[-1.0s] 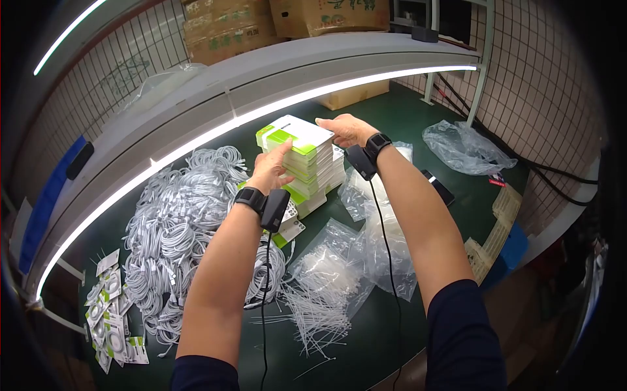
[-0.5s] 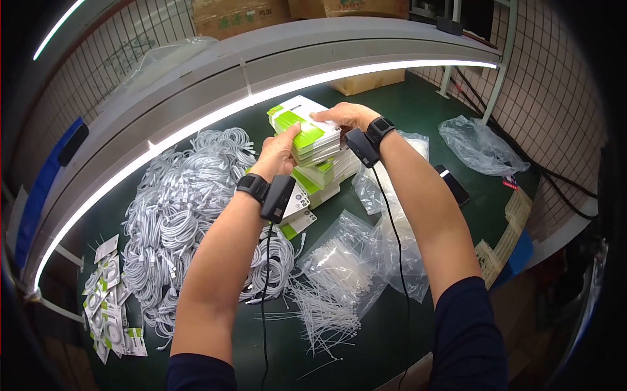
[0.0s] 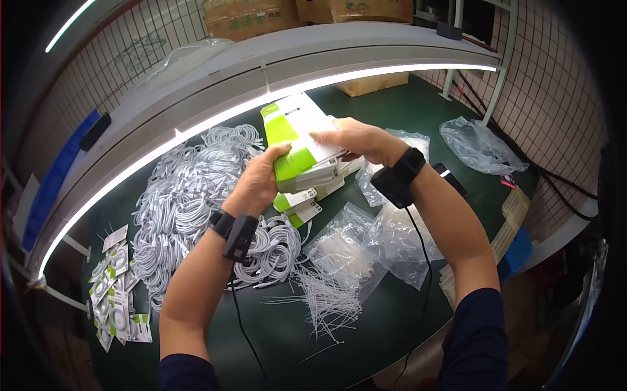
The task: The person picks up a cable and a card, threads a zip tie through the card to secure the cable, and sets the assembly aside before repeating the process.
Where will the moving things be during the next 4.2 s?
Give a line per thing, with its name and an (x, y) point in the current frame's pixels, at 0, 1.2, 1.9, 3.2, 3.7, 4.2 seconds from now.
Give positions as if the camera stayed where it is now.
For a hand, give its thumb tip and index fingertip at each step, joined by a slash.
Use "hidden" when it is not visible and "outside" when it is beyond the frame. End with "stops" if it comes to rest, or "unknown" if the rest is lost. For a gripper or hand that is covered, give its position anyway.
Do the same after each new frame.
stack of green and white cards: (301, 140) (216, 367) (214, 354) (228, 336) (224, 334) (216, 345)
left hand: (286, 146)/(296, 147) (236, 376)/(195, 344) (233, 373)/(202, 338) (203, 337)/(202, 323) (202, 330)/(202, 319) (186, 323)/(181, 312)
right hand: (310, 135)/(317, 138) (232, 386)/(213, 346) (224, 376)/(215, 330) (245, 336)/(253, 312) (244, 338)/(258, 315) (246, 347)/(238, 318)

